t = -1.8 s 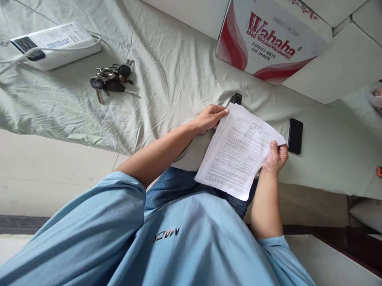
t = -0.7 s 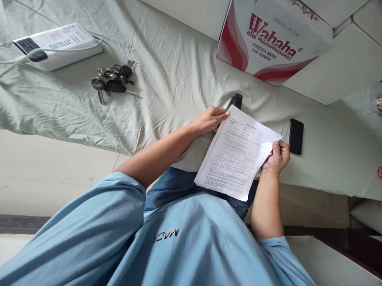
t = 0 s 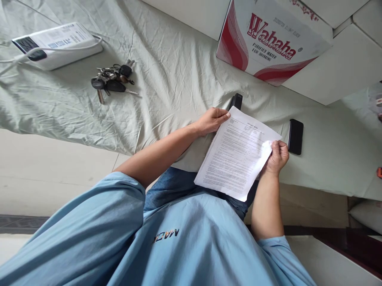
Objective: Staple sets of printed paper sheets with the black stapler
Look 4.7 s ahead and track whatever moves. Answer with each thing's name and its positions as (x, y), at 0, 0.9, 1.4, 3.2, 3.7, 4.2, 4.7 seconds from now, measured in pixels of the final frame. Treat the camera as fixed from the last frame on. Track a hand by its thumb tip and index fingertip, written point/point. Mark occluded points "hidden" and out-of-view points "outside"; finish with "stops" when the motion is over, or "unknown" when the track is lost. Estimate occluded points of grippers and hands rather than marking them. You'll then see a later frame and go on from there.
stack of printed paper sheets: (236, 154) (234, 156) (233, 154) (264, 155) (273, 133) (253, 151) (253, 148)
left hand: (237, 114)/(223, 124) (237, 113)/(224, 124) (235, 112)/(227, 123) (227, 130)/(229, 127) (232, 118)/(219, 123) (232, 128)/(228, 132) (236, 116)/(230, 113)
right hand: (275, 140)/(274, 145) (271, 140)/(272, 146) (270, 139)/(272, 145) (274, 170)/(280, 164) (272, 165)/(283, 153) (283, 164)/(286, 156) (269, 156)/(267, 154)

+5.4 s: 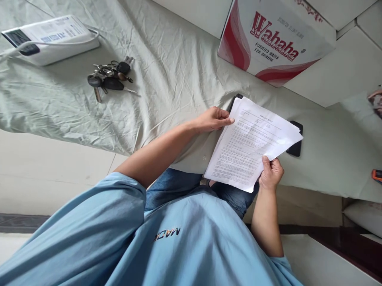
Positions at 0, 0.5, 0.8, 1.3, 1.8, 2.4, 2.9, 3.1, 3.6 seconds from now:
left hand: (241, 124)/(220, 125) (241, 124)/(219, 124) (237, 119)/(226, 122) (233, 116)/(224, 120) (227, 115)/(228, 118) (227, 119)/(226, 120) (229, 123)/(227, 116) (229, 124)/(227, 114) (230, 121)/(221, 121)
right hand: (263, 156)/(263, 157) (265, 157)/(266, 161) (268, 156)/(268, 161) (268, 157)/(269, 160) (271, 158)/(272, 160) (272, 159)/(272, 160) (271, 157)/(271, 158) stops

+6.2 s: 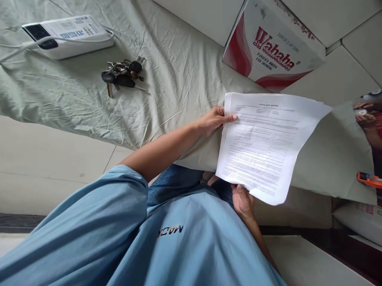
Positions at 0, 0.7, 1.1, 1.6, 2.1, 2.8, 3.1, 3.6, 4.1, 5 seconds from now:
stack of printed paper sheets: (263, 145) (288, 127) (269, 144) (272, 142) (264, 139) (245, 156) (244, 158) (242, 164) (239, 161) (239, 157)
right hand: (239, 184)/(245, 169) (273, 169)/(284, 162) unknown

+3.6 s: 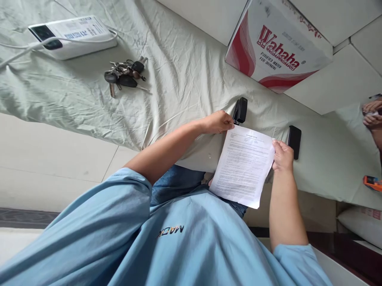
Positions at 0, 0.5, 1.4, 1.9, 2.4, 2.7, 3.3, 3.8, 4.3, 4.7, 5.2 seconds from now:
stack of printed paper sheets: (244, 166) (240, 163) (240, 158) (243, 159) (255, 152) (248, 140) stops
left hand: (232, 128)/(228, 131) (225, 121)/(226, 125) (231, 115)/(240, 111) (228, 120)/(241, 115) (231, 111)/(238, 113) (241, 118)/(226, 120) (241, 109)/(227, 116) (234, 112)/(229, 116) (232, 116)/(230, 117) (236, 117)/(227, 118) (237, 117)/(225, 120)
right hand: (272, 138)/(272, 144) (265, 135)/(265, 142) (268, 133)/(266, 142) (266, 139)/(267, 141) (284, 145)/(286, 142) (277, 127)/(278, 127) (272, 141)/(270, 142) (274, 142)/(273, 145) (278, 143)/(276, 146) (276, 142)/(274, 144) (276, 142)/(274, 143)

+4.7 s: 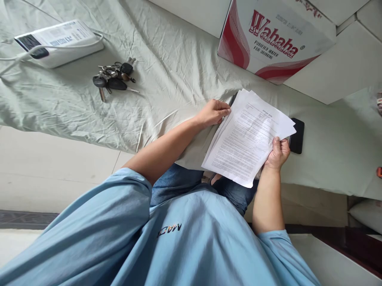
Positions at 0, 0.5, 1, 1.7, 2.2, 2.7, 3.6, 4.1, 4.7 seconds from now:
stack of printed paper sheets: (248, 138) (248, 137) (247, 138) (246, 139) (245, 139) (246, 140) (245, 141) (243, 129) (257, 133)
left hand: (232, 113)/(222, 115) (233, 113)/(220, 117) (236, 113)/(220, 117) (232, 115)/(221, 119) (232, 115)/(222, 120) (235, 117)/(221, 120) (235, 114)/(220, 117) (237, 100)/(224, 114) (244, 104)/(239, 116)
right hand: (276, 137)/(275, 139) (276, 136)/(275, 138) (274, 137)/(274, 137) (279, 137)/(278, 139) (279, 137)/(277, 139) (280, 137)/(278, 139) (279, 137)/(277, 139) (273, 161)/(268, 168) (236, 183)/(231, 176)

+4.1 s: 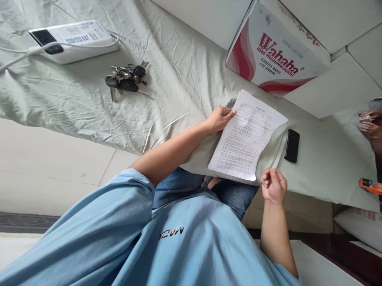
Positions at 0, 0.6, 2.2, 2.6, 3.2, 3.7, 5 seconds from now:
stack of printed paper sheets: (246, 137) (259, 142) (274, 147) (269, 143) (248, 168) (245, 169) (244, 167)
left hand: (242, 110)/(228, 121) (249, 114)/(243, 125) (228, 143)/(232, 136) (240, 129)/(223, 128) (236, 147)/(223, 143) (228, 130)/(233, 127) (232, 126)/(241, 124)
right hand: (272, 169)/(266, 175) (236, 188)/(230, 181) (265, 173)/(274, 164) (263, 172)/(270, 163) (276, 162)/(283, 150) (263, 144)/(263, 146) (265, 144)/(265, 144)

